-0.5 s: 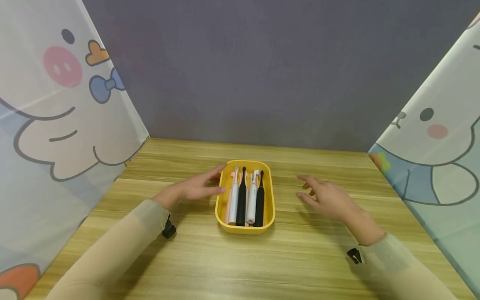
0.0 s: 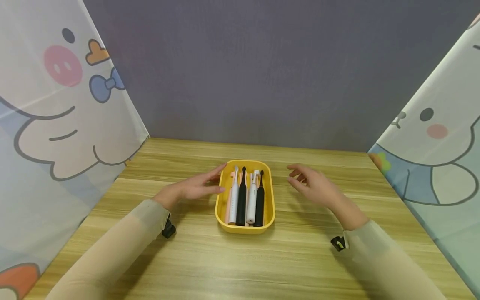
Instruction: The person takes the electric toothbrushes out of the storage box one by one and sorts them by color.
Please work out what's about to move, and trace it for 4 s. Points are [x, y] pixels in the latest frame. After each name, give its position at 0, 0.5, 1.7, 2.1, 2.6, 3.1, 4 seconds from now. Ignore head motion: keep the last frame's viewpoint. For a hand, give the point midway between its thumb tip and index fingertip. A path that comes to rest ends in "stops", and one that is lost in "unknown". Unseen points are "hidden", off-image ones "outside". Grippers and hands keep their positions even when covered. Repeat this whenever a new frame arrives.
right hand: [289, 175] [257, 173] [237, 185] [238, 184] [237, 181] [238, 178] [242, 177]

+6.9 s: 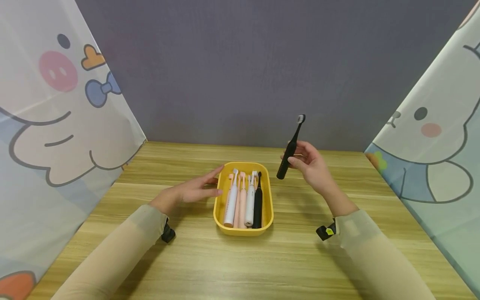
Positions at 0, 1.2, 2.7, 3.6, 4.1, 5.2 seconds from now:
black electric toothbrush: [290, 149] [300, 152] [286, 153] stops
right hand: [289, 151] [302, 152] [287, 153] [287, 151] [287, 151] [301, 156]

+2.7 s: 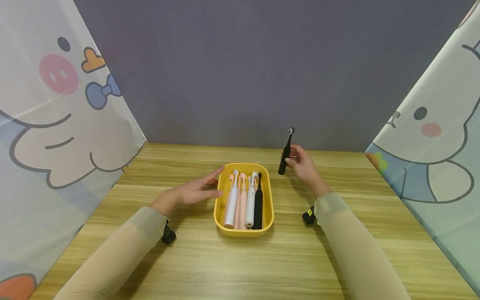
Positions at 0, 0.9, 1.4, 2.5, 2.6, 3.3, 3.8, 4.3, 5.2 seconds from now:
right hand: [287, 154] [287, 152] [287, 152] [302, 157] [303, 159] [292, 170] [280, 170] [268, 169] [237, 174]

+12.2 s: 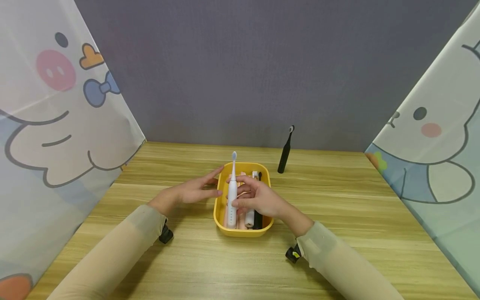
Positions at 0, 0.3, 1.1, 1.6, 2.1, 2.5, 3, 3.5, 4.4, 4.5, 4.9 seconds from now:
white electric toothbrush: [233, 193] [233, 192] [246, 180] [256, 169] [274, 160] [290, 162] [306, 166] [320, 166] [327, 162] [326, 161] [324, 158]
right hand: [228, 195] [229, 192] [243, 179] [253, 169] [272, 161] [288, 163] [305, 167] [319, 167] [328, 163] [327, 162] [326, 158]

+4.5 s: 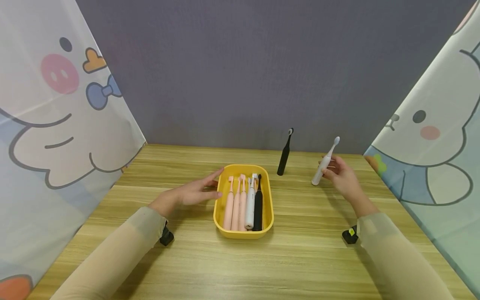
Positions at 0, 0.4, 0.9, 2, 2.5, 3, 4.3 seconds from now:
right hand: [326, 163] [325, 160] [323, 157] [322, 156] [321, 157] [322, 158] [294, 174]

